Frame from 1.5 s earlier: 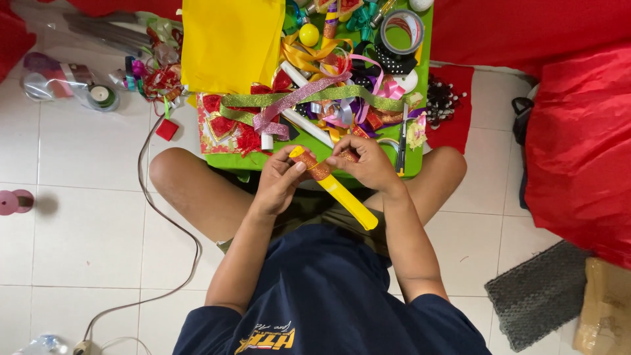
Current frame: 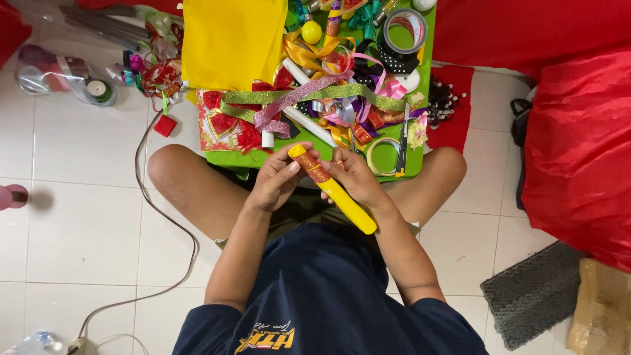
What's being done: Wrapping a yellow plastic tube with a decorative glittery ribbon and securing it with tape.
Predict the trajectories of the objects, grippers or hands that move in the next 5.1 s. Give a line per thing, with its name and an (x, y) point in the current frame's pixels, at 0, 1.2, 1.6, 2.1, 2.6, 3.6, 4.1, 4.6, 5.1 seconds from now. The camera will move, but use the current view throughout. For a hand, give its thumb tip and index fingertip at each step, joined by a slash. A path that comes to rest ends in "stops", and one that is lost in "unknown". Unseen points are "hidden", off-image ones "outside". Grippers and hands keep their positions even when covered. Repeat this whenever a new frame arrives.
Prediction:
yellow plastic tube: (333, 189) (338, 153) (337, 154) (331, 162) (330, 158) (330, 160) (329, 168) (336, 161) (332, 151)
orange glitter ribbon: (314, 169) (334, 129) (331, 131) (328, 138) (330, 137) (328, 139) (326, 143) (336, 142) (334, 135)
left hand: (296, 166)/(309, 144) (348, 190)/(329, 167) (348, 189)/(345, 171) (338, 200)/(344, 183) (335, 192)/(339, 176) (334, 196)/(342, 173) (333, 207)/(344, 186) (338, 197)/(349, 180) (338, 186)/(327, 161)
right hand: (323, 161)/(336, 171) (348, 131)/(361, 158) (341, 134)/(361, 159) (333, 148)/(353, 164) (336, 148)/(355, 162) (335, 145)/(348, 160) (328, 146)/(341, 159) (338, 151)/(352, 158) (336, 146)/(348, 155)

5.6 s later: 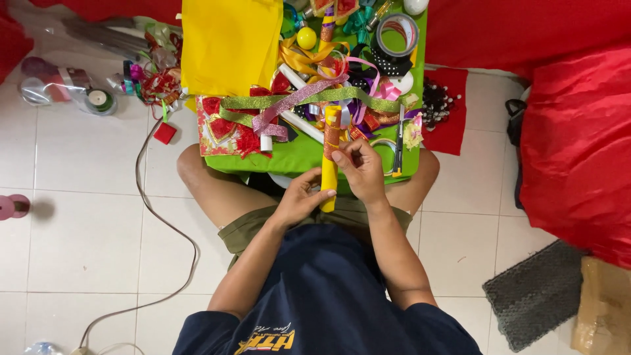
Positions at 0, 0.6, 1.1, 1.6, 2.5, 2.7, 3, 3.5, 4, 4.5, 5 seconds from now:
yellow plastic tube: (330, 159) (334, 166) (330, 172) (329, 154) (328, 150) (328, 151) (330, 152) (331, 158) (331, 164) (329, 166) (336, 149)
orange glitter ribbon: (332, 141) (338, 145) (333, 157) (331, 138) (329, 132) (330, 133) (330, 132) (332, 133) (333, 137) (330, 137) (344, 123)
left hand: (334, 190)/(333, 170) (338, 197)/(339, 175) (335, 200)/(335, 177) (333, 184)/(333, 161) (333, 181)/(335, 160) (334, 183)/(336, 163) (335, 184)/(339, 164) (332, 191)/(342, 176) (331, 197)/(343, 183) (327, 200)/(344, 186) (332, 192)/(337, 176)
right hand: (332, 153)/(344, 160) (340, 162)/(349, 169) (336, 171)/(345, 175) (334, 152)/(341, 157) (335, 144)/(342, 151) (335, 144)/(341, 150) (335, 144)/(340, 149) (338, 149)/(344, 153) (337, 151)/(342, 153) (338, 155)/(342, 156) (342, 144)/(349, 145)

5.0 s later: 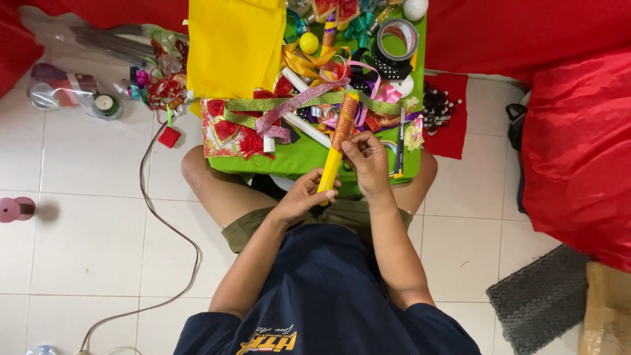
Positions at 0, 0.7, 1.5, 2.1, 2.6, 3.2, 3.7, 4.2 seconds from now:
yellow plastic tube: (336, 150) (338, 153) (336, 153) (334, 157) (328, 161) (323, 167) (320, 172) (318, 172)
orange glitter ribbon: (344, 125) (345, 130) (341, 131) (339, 135) (323, 142) (311, 156) (310, 165) (307, 163)
left hand: (333, 193)/(338, 177) (331, 193)/(341, 186) (327, 195)/(342, 187) (325, 199)/(344, 193) (332, 196)/(352, 189) (318, 164)/(319, 153) (311, 172)/(316, 158) (315, 172)/(315, 156)
right hand: (342, 146)/(349, 147) (348, 151)/(352, 153) (348, 147)/(354, 150) (345, 152)/(346, 156) (338, 157)/(347, 159) (328, 169)/(338, 167) (331, 166)/(338, 164) (327, 167)/(333, 165)

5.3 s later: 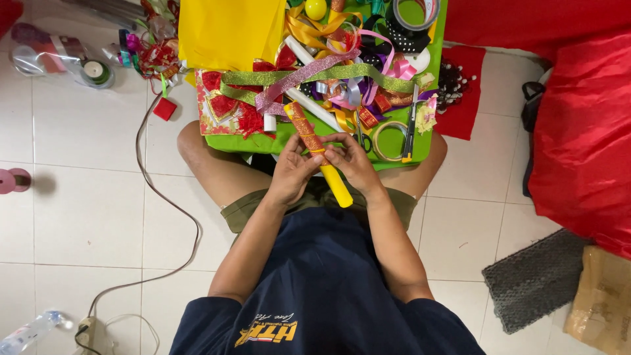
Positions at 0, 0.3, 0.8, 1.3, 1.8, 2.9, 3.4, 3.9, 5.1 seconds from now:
yellow plastic tube: (319, 155) (307, 146) (304, 145) (307, 128) (311, 121) (313, 122) (313, 122) (312, 122) (334, 124)
orange glitter ribbon: (307, 131) (293, 128) (290, 126) (286, 114) (294, 107) (294, 107) (293, 107) (293, 107) (317, 103)
left hand: (320, 157)/(311, 129) (306, 150)/(295, 117) (305, 148)/(292, 115) (311, 136)/(297, 109) (313, 122)/(302, 100) (315, 127)/(306, 102) (317, 124)/(306, 103) (318, 124)/(307, 103) (304, 122)/(312, 105)
right hand: (322, 153)/(322, 139) (339, 159)/(328, 151) (329, 174)/(321, 160) (333, 157)/(333, 139) (334, 144)/(335, 133) (335, 148)/(341, 134) (335, 147)/(340, 134) (333, 149)/(339, 134) (351, 150)/(349, 141)

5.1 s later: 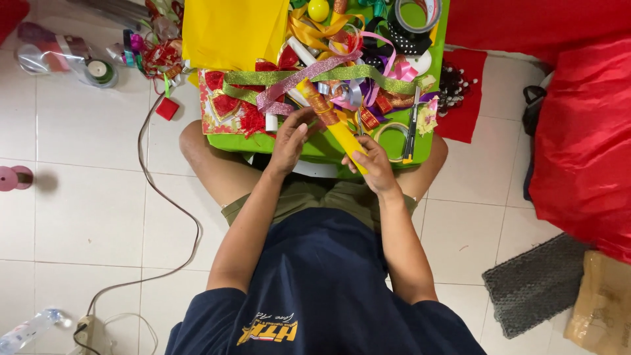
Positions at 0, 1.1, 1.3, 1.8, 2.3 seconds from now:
yellow plastic tube: (335, 126) (324, 143) (317, 148) (332, 166) (336, 149)
orange glitter ribbon: (319, 105) (325, 128) (323, 125) (344, 143) (345, 145)
left hand: (306, 123)/(314, 106) (337, 159)/(324, 135) (330, 162)/(321, 150) (327, 168)/(336, 153) (331, 168)/(326, 146)
right hand: (353, 152)/(350, 143) (353, 154)/(333, 153) (342, 164)/(341, 144) (339, 156)/(348, 138) (346, 155)/(351, 148)

